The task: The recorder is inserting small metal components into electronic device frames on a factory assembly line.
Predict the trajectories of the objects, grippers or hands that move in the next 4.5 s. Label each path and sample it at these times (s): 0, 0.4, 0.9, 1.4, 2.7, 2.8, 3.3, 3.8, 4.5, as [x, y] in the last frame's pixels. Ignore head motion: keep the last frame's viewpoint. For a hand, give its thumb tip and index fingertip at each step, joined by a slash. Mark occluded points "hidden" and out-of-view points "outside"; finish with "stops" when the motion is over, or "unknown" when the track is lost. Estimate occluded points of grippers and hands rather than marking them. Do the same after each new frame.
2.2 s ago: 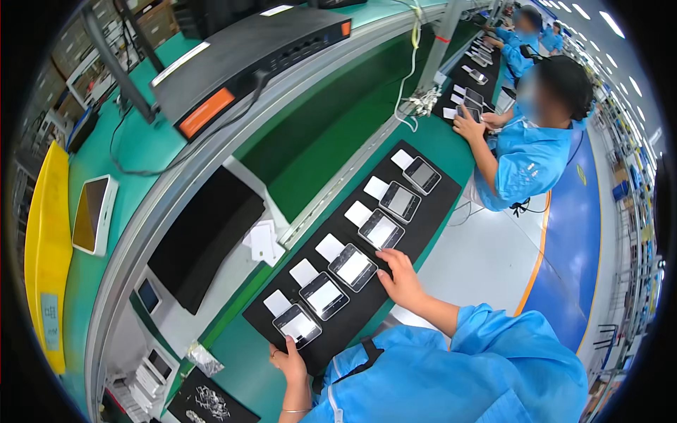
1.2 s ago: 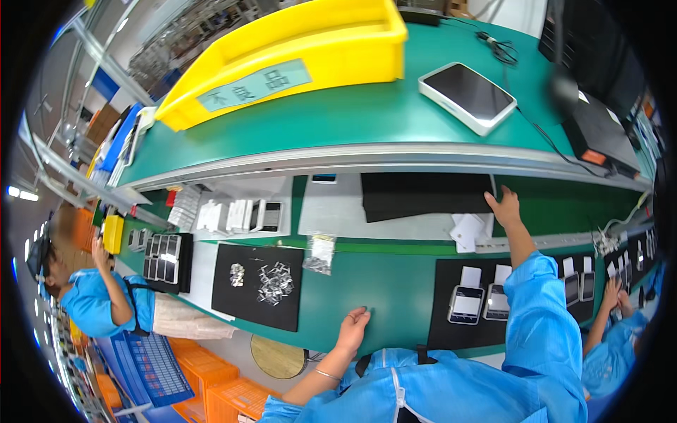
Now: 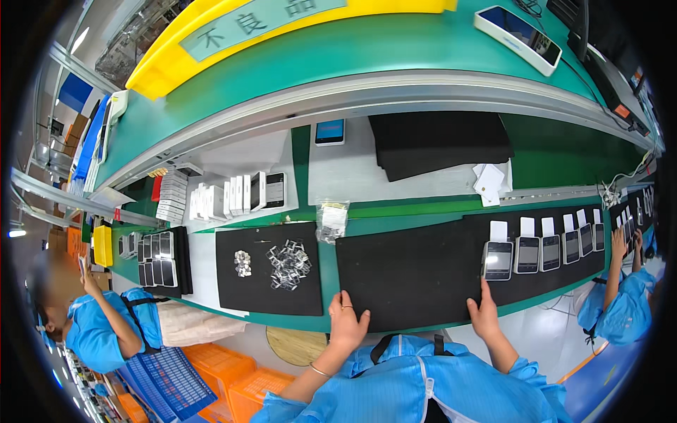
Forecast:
white chip card: hidden hidden hidden hidden [487, 185] [487, 183] [480, 189] [441, 249] [439, 257]
left hand: [367, 312]/[342, 291] [280, 251]/[261, 221] [268, 216]/[267, 169] [272, 216]/[266, 173] [369, 314]/[373, 261] [379, 314]/[377, 259] [431, 310]/[422, 262] [431, 314]/[420, 271] [431, 313]/[422, 272]
right hand: [471, 302]/[485, 278] [371, 260]/[373, 233] [290, 206]/[302, 188] [291, 194]/[304, 188] [491, 204]/[498, 193] [490, 189]/[500, 175] [485, 188]/[491, 181] [444, 240]/[441, 237] [437, 257]/[435, 254]

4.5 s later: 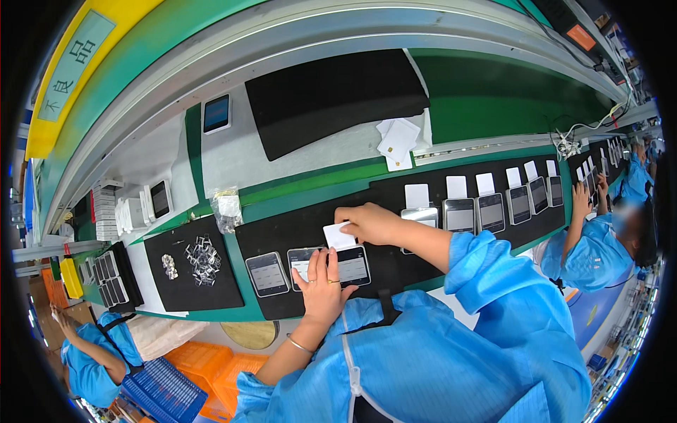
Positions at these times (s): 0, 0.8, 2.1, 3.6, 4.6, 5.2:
white chip card: hidden [396, 139] [303, 242] [296, 238] stops
white chip card: hidden hidden hidden [286, 214] [266, 252] [257, 247]
left hand: [355, 290]/[331, 250] [320, 295]/[287, 251] [321, 293]/[299, 256] [293, 273]/[244, 258] [294, 282]/[245, 269] [282, 283]/[238, 273]
right hand: [344, 233]/[343, 229] [397, 151]/[407, 123] [295, 239]/[299, 235] [294, 205]/[294, 195] [261, 248]/[254, 244] [268, 380]/[240, 377]

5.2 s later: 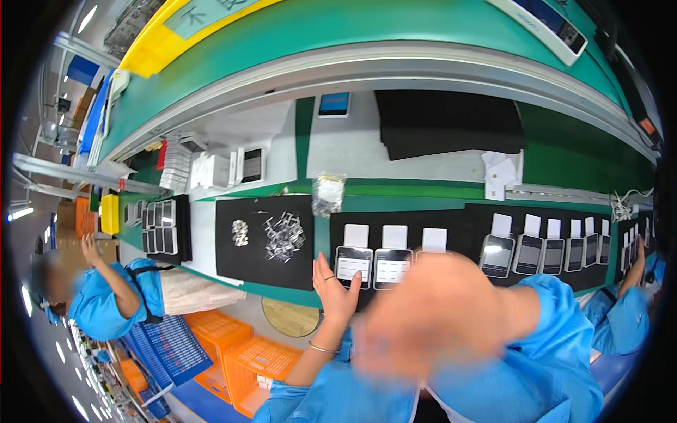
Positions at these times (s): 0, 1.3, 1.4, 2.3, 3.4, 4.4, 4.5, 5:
clear plastic bag of small parts: [329, 194] [329, 194] [329, 194] [297, 157] hidden [293, 159] stops
small stack of white terminals: hidden [242, 162] [242, 162] [242, 162] [291, 147] [352, 164] stops
stack of white terminals: [210, 170] [210, 170] [210, 170] [210, 170] [219, 166] [228, 164] [227, 165] [245, 155]
left hand: [359, 276]/[319, 255] [300, 306]/[305, 286] [290, 313]/[301, 301] [252, 263]/[249, 247] [228, 189]/[201, 173] [231, 184]/[210, 162] [230, 182]/[213, 157] [251, 178]/[227, 146]
right hand: [395, 353]/[361, 349] [319, 248]/[319, 240] [347, 209]/[355, 194] [299, 152]/[310, 131] [288, 152]/[320, 120] [222, 170]/[236, 140] [218, 168]/[237, 139] [242, 162]/[258, 127]

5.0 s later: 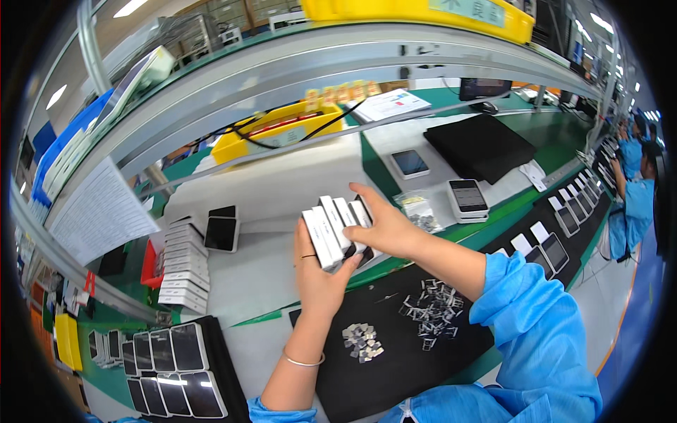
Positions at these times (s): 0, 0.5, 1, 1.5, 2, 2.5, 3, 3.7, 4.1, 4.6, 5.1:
clear plastic bag of small parts: [418, 213] [418, 213] [409, 203] [452, 212] [444, 240] [425, 238] [457, 233] stops
stack of white terminals: [337, 229] [384, 232] [377, 230] [385, 226] [385, 232] stops
left hand: [357, 258]/[303, 222] [394, 259]/[350, 220] [420, 253]/[419, 222] [414, 265]/[407, 226] [332, 334]/[313, 309] [324, 327]/[307, 304] [313, 328]/[300, 308] stops
right hand: [348, 233]/[354, 188] [400, 203]/[405, 183] [413, 198]/[412, 190] [455, 194]/[451, 189] [452, 291]/[445, 277] [445, 239]/[450, 221] [472, 253]/[474, 233] [541, 298]/[548, 292] [555, 286]/[565, 283] [560, 286]/[567, 284] [551, 291]/[561, 284]

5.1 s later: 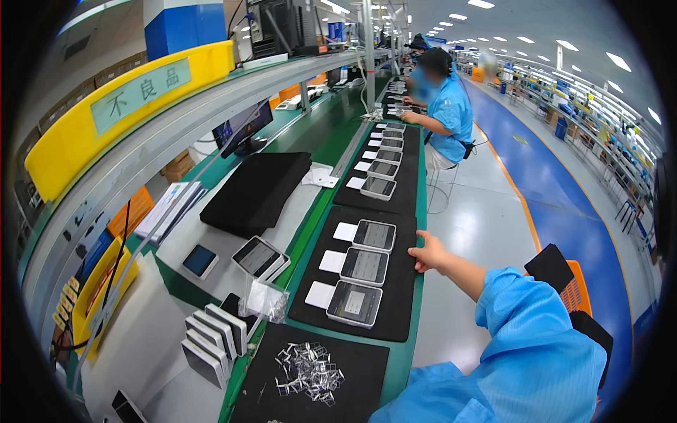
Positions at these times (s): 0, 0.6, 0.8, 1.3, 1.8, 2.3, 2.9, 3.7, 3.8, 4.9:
black foam mat: [355, 270] [353, 263] [359, 259] [364, 242] [364, 252] stops
white touchscreen terminal: [374, 236] [373, 236] [379, 231] [385, 216] stops
white touchscreen terminal: [365, 265] [363, 265] [368, 261] [376, 242] stops
white touchscreen terminal: [354, 304] [355, 296] [359, 290] [365, 270] stops
white chip card: [345, 232] [345, 231] [351, 226] [357, 212] stops
white chip card: [332, 261] [332, 260] [337, 254] [346, 238] stops
white chip card: [319, 295] [320, 293] [323, 284] [335, 265] stops
left hand: outside outside outside outside outside/[233, 420] outside outside outside outside outside
right hand: [410, 251]/[417, 234] [349, 336]/[338, 332] [352, 328]/[337, 323] [370, 302]/[350, 298] [280, 370]/[250, 365] outside unknown

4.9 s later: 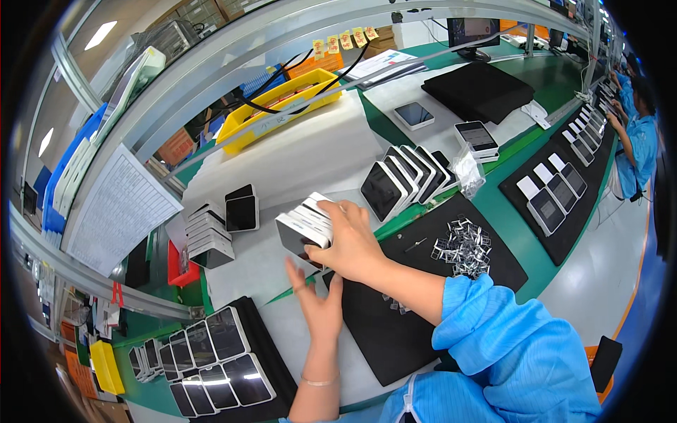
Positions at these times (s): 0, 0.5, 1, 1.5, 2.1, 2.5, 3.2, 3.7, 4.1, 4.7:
stack of white terminals: [309, 224] [329, 238] [351, 212] [351, 220] [356, 212] [351, 208] [352, 209] [355, 214] [354, 213] [348, 216]
thin ejector pin tool: [415, 244] [415, 244] [415, 244] [415, 244] [369, 212] [346, 216] [350, 224] [359, 201] [370, 237] [393, 249]
left hand: [337, 274]/[283, 259] [343, 272]/[291, 251] [367, 239]/[318, 216] [359, 252]/[317, 226] [362, 244]/[317, 210] [367, 247]/[321, 209] [368, 245]/[322, 208] [374, 250]/[322, 209] stops
right hand: [308, 253]/[322, 205] [348, 254]/[346, 217] [366, 232]/[371, 200] [419, 228]/[415, 217] [375, 222]/[365, 209] [351, 222]/[345, 213] [355, 231]/[350, 222] [367, 204]/[362, 197] [382, 250]/[374, 240] [358, 227]/[354, 219]

